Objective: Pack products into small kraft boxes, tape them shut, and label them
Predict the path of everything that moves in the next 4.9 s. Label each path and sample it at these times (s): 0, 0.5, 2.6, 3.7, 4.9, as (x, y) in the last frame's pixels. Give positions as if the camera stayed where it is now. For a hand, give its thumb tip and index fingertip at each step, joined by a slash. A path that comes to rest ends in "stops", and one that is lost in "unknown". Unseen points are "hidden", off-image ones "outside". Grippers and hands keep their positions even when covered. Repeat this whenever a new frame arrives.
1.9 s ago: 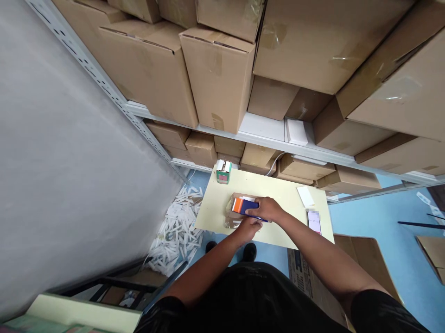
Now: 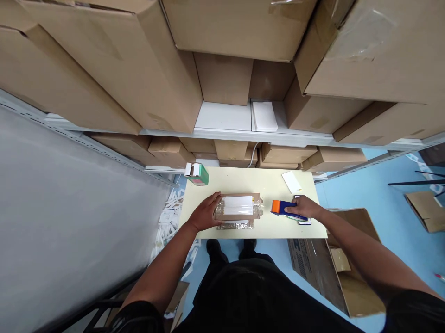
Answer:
small kraft cardboard box: (237, 210) (237, 212) (241, 211) (241, 224) outside
blue and orange tape dispenser: (287, 209) (274, 224) (280, 206) (280, 206) hidden
left hand: (223, 223)/(223, 195) (223, 223)/(223, 196) (216, 207)/(222, 204) (226, 232)/(220, 221) unknown
right hand: (284, 210)/(293, 212) (266, 212)/(272, 221) (267, 205)/(257, 204) (261, 227)/(259, 217) outside

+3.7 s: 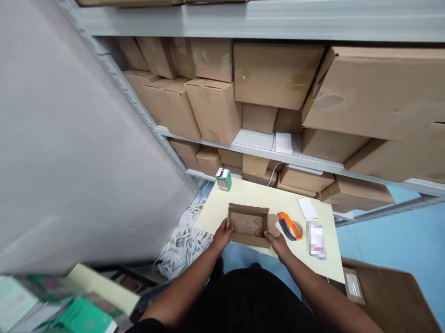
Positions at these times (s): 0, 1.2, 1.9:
small kraft cardboard box: (249, 226) outside outside
right hand: (266, 233)/(266, 226) outside outside

